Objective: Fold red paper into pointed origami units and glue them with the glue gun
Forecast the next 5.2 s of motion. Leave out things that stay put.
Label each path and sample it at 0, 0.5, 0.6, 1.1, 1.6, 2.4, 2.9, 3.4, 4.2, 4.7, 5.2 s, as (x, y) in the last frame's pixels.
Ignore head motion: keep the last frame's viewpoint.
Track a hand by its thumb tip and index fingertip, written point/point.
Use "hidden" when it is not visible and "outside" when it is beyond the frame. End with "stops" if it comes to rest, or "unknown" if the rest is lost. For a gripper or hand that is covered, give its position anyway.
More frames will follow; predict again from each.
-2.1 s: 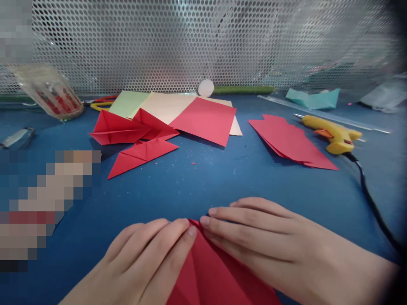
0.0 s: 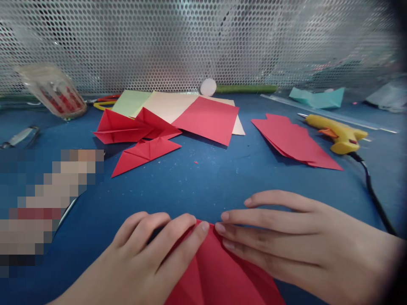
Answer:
creased red paper sheet: (215, 273) (215, 272) (217, 272) (225, 271) (215, 273) (205, 276) (203, 279) (216, 274) (205, 278) (218, 276) (237, 211)
left hand: (193, 260)/(203, 229) (189, 260)/(203, 230) (189, 259)/(203, 229) (177, 263)/(202, 240) (166, 272)/(196, 253) (168, 256)/(196, 238) (164, 260)/(199, 235) (158, 252)/(197, 233) (183, 253)/(191, 263) unknown
right hand: (250, 271)/(213, 251) (253, 256)/(211, 246) (253, 253)/(211, 249) (259, 243)/(260, 273) (239, 236)/(228, 253) (230, 260)/(197, 250) (238, 272)/(197, 254) (263, 252)/(253, 290) (228, 269)/(221, 276) (241, 247)/(226, 271) (231, 256)/(228, 210)

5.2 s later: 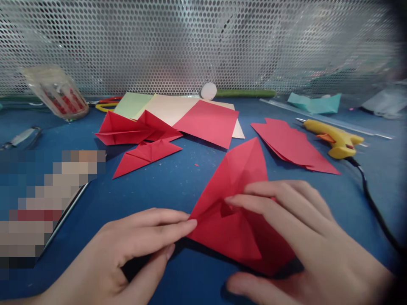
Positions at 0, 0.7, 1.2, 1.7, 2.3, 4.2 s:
creased red paper sheet: (238, 213) (205, 212) (203, 212) (202, 213) (199, 207) (198, 208)
left hand: (161, 235)/(207, 226) (192, 260)/(201, 241) unknown
right hand: (232, 258)/(229, 213) (252, 225)/(233, 246) (258, 223)/(237, 244) (243, 244)/(237, 259) (226, 225)/(245, 245) (225, 217)/(247, 238)

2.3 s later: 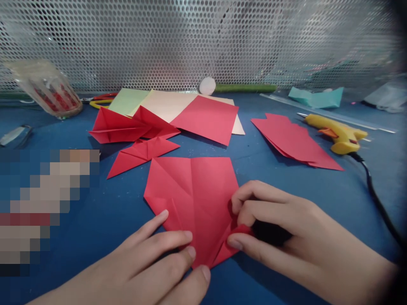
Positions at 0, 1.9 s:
left hand: (181, 274)/(201, 280) (189, 280)/(212, 267)
right hand: (226, 225)/(245, 247) (224, 217)/(247, 239)

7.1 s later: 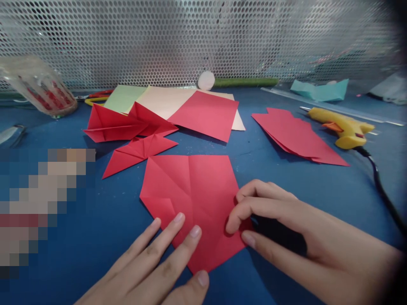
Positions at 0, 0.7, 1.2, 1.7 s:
creased red paper sheet: (194, 206) (194, 207) (200, 222) (201, 220)
right hand: (244, 219)/(227, 230) (229, 241)/(214, 244) (212, 244)/(221, 250) (204, 280)/(233, 241)

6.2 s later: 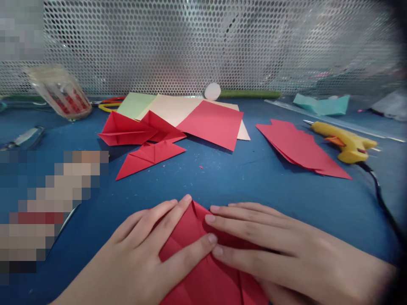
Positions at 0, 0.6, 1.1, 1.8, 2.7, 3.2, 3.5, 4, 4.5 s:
left hand: (158, 251)/(219, 236) (159, 252)/(212, 234) (164, 258)/(217, 242) (158, 255)/(221, 241) (156, 254)/(223, 239) (161, 253)/(219, 240) (164, 253)/(219, 238) (156, 254)/(218, 240) (150, 254)/(219, 241)
right hand: (244, 267)/(205, 255) (230, 279)/(205, 256) (232, 279)/(210, 261) (231, 277)/(209, 257) (227, 286)/(186, 227) (225, 261)/(184, 231) (227, 260)/(186, 229) (226, 264)/(186, 221) (225, 264)/(188, 217)

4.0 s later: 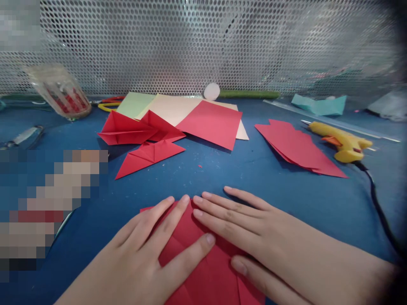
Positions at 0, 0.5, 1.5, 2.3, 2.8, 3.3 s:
left hand: (155, 252)/(216, 237) (149, 252)/(217, 238) (170, 277)/(216, 240) (155, 256)/(221, 240) (153, 253)/(218, 239) (153, 247)/(221, 240)
right hand: (224, 260)/(185, 219) (223, 261)/(187, 215) (225, 265)/(188, 220) (252, 267)/(237, 258) (252, 264)/(257, 258) (248, 263)/(229, 239)

